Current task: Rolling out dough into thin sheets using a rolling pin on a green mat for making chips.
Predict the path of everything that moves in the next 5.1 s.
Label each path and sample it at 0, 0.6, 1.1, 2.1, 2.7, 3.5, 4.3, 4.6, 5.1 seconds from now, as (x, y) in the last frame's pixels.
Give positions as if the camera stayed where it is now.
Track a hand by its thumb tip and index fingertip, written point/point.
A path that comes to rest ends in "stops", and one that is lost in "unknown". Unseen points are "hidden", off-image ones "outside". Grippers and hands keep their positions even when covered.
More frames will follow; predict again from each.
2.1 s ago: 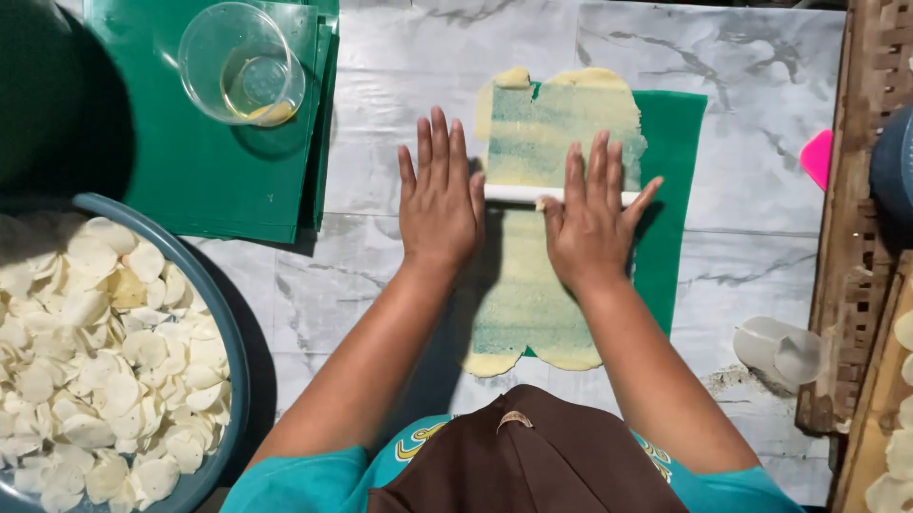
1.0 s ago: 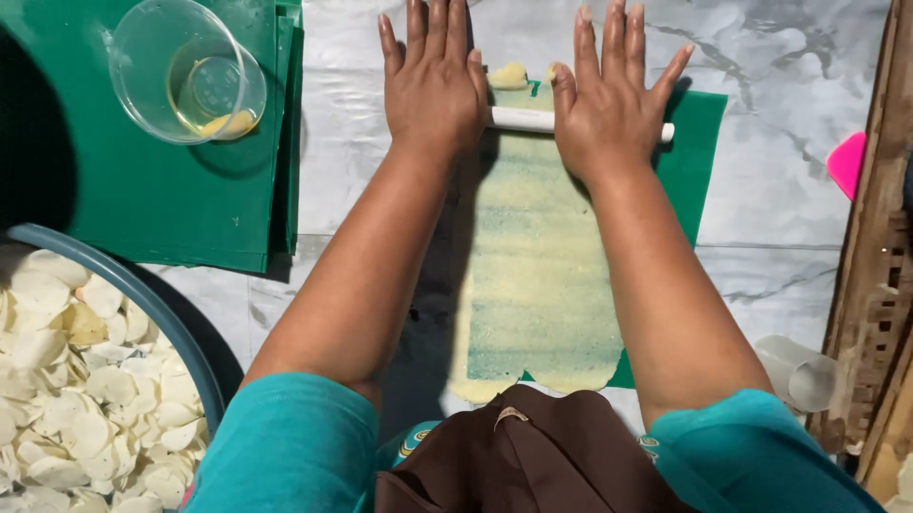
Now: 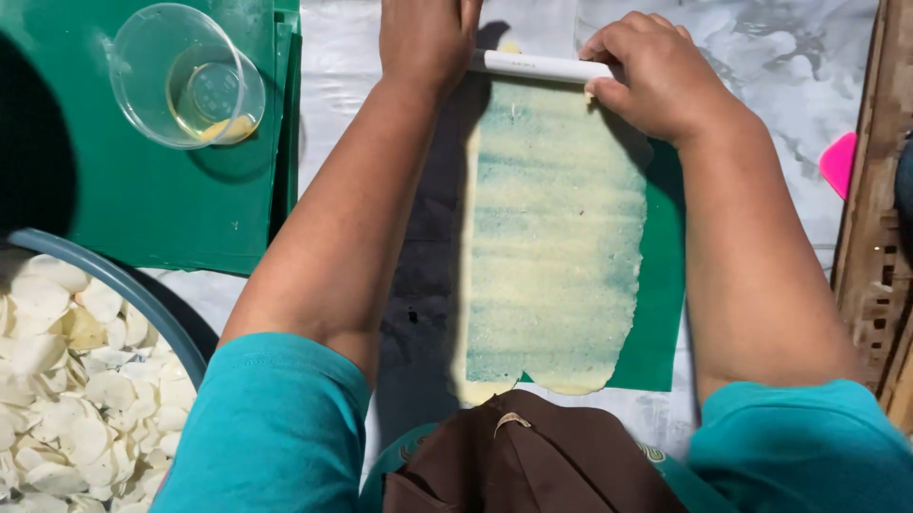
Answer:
white rolling pin: (514, 64) (508, 317) (515, 330) (512, 317) (519, 400) (624, 385) (576, 462) (578, 471) (577, 440)
right hand: (601, 86)/(590, 57) (574, 290)/(562, 260) (551, 272)/(572, 228) (548, 248)/(568, 200) (551, 345)/(555, 306) (648, 385)/(650, 359) (608, 366)/(604, 345) (883, 191)/(895, 186) (878, 89)/(897, 99)

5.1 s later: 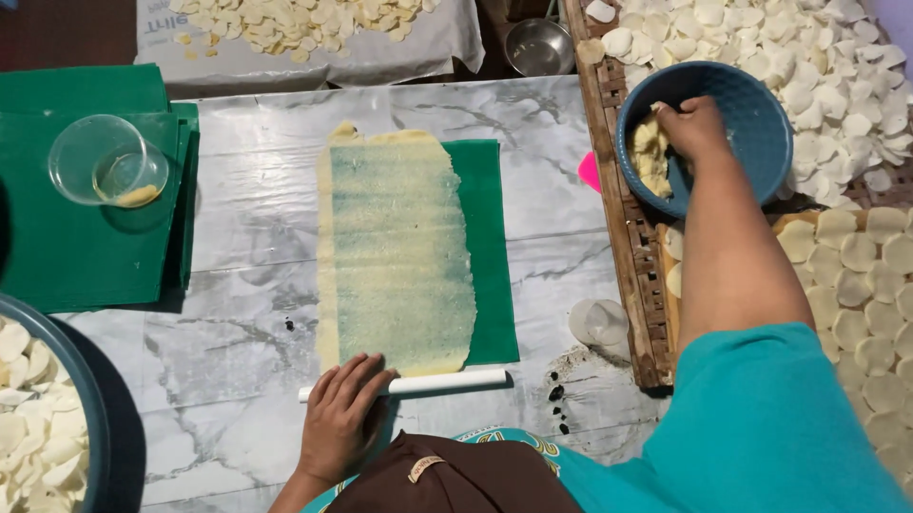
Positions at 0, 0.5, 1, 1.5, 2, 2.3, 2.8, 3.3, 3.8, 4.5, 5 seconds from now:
white rolling pin: (404, 385) (407, 381) (404, 380) (404, 380) (404, 380) (404, 380) (404, 380) (404, 380) (453, 478) (396, 423) (415, 328)
small piece of yellow dough: (652, 133) (651, 132) (677, 134) (689, 131) (698, 137) (705, 137) (763, 114) (765, 134) (752, 190) (522, 268) (500, 272)
left hand: (388, 404)/(391, 369) (387, 404)/(391, 370) (391, 405)/(389, 365) (461, 322)/(465, 274) (660, 156)/(682, 96) (662, 148)/(662, 139) (690, 170)/(680, 117) (656, 241)/(650, 190) (488, 431)/(492, 390) (386, 409)/(396, 387) (421, 325)/(419, 305)
right hand: (660, 109)/(677, 117) (648, 125)/(675, 117) (684, 117)/(688, 129) (687, 137)/(692, 122) (678, 148)/(677, 129) (685, 150)/(688, 136) (749, 126)/(755, 108) (755, 136)/(767, 120) (739, 203)/(770, 170) (537, 269)/(546, 253) (523, 274)/(524, 240)

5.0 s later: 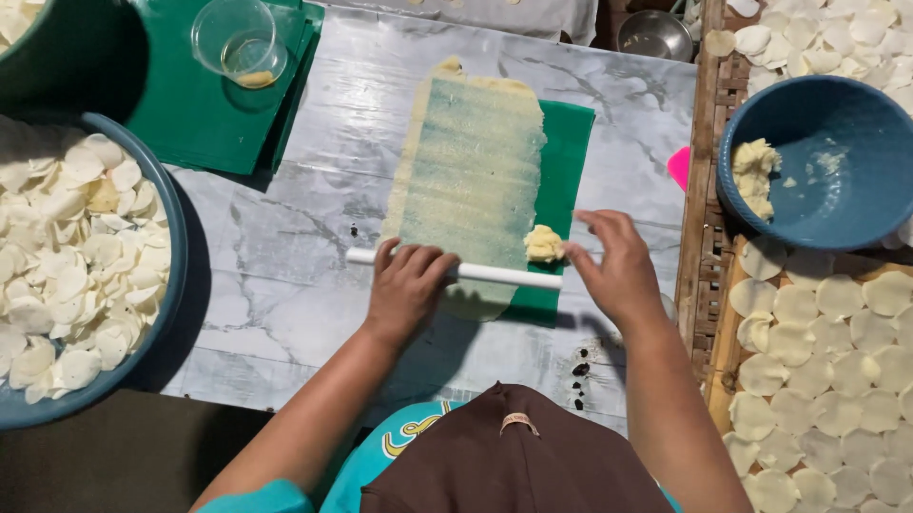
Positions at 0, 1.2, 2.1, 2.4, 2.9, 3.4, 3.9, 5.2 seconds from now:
white rolling pin: (455, 269) (534, 219) (540, 228) (530, 223) (522, 220) (538, 223) (543, 187) (526, 238)
small piece of yellow dough: (544, 244) (542, 234) (535, 225) (534, 223) (529, 217) (550, 214) (543, 212) (541, 221)
left hand: (453, 278)/(456, 257) (518, 207)/(512, 170) (502, 223)/(506, 208) (508, 212)/(503, 173) (499, 209)/(492, 176) (504, 239)/(510, 198) (512, 149)/(505, 112) (498, 227)/(490, 192)
right hand: (567, 250)/(576, 216) (573, 214)/(606, 188) (588, 249)/(579, 227) (560, 234)/(585, 199) (549, 219)/(583, 190) (564, 244)/(592, 209) (568, 155)/(606, 125) (562, 235)/(586, 202)

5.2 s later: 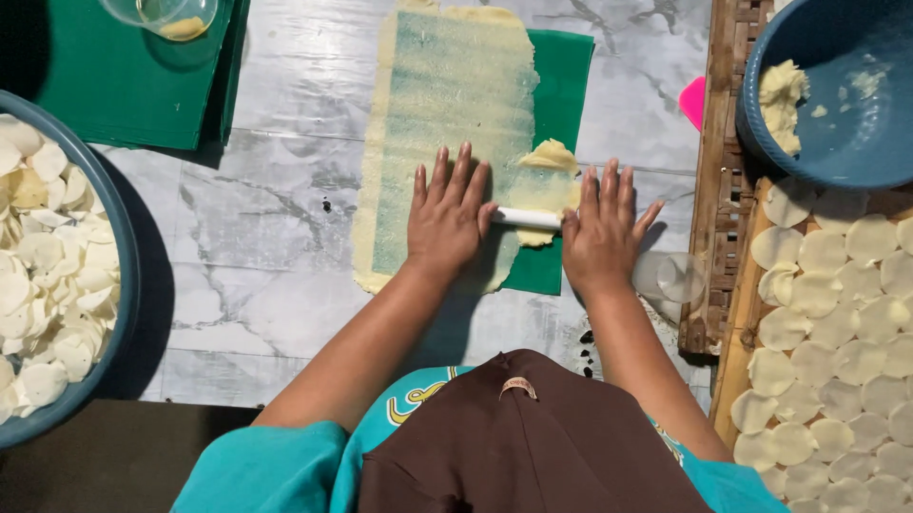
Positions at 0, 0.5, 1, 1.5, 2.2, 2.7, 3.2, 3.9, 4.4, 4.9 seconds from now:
white rolling pin: (529, 218) (527, 232) (537, 176) (528, 236) (518, 280) (539, 215) (546, 207) (522, 249) (509, 265) (509, 239)
left hand: (497, 203)/(486, 163) (493, 234)/(490, 185) (500, 110)/(477, 61) (489, 253)/(490, 206) (480, 277)/(491, 265) (503, 209)/(516, 196) (502, 223)/(508, 180) (485, 248)/(490, 203) (464, 258)/(472, 246) (461, 233)/(472, 217)
right hand: (566, 206)/(592, 169) (561, 239)/(589, 199) (573, 113)/(612, 74) (566, 248)/(592, 209) (570, 198)/(578, 189) (610, 171)/(609, 166) (572, 211)/(602, 173) (556, 261)/(586, 219) (567, 170)/(563, 141) (586, 185)/(585, 194)

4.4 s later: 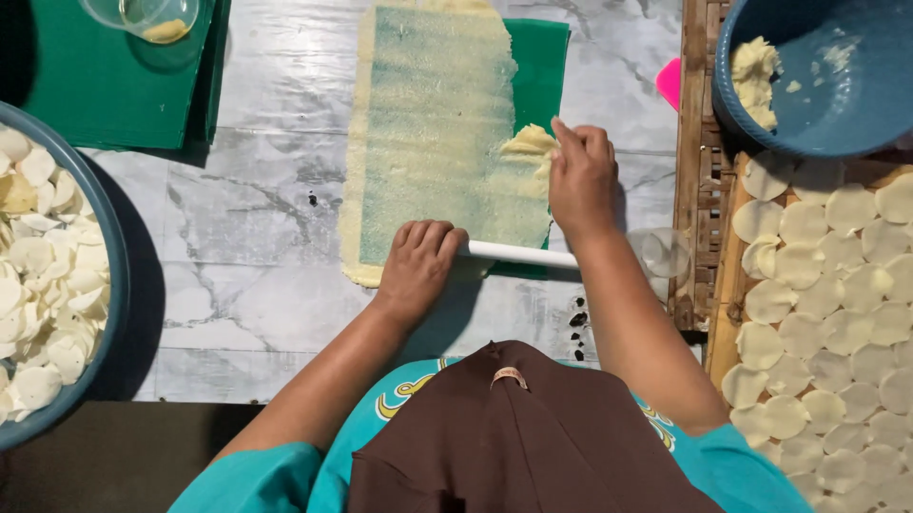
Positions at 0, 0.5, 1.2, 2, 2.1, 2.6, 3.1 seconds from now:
white rolling pin: (502, 252) (501, 225) (522, 154) (524, 171) (522, 175) (514, 169) (513, 194)
left hand: (457, 246)/(465, 234) (453, 221)/(463, 205) (493, 136)/(486, 91) (483, 109)/(468, 63) (485, 122)/(469, 75) (470, 123)/(455, 75) (466, 124)/(446, 74)
right hand: (557, 158)/(552, 129) (575, 171)/(575, 180) (569, 136)/(598, 101) (581, 123)/(606, 90) (570, 135)/(599, 102) (555, 132)/(587, 92) (566, 137)/(592, 99)

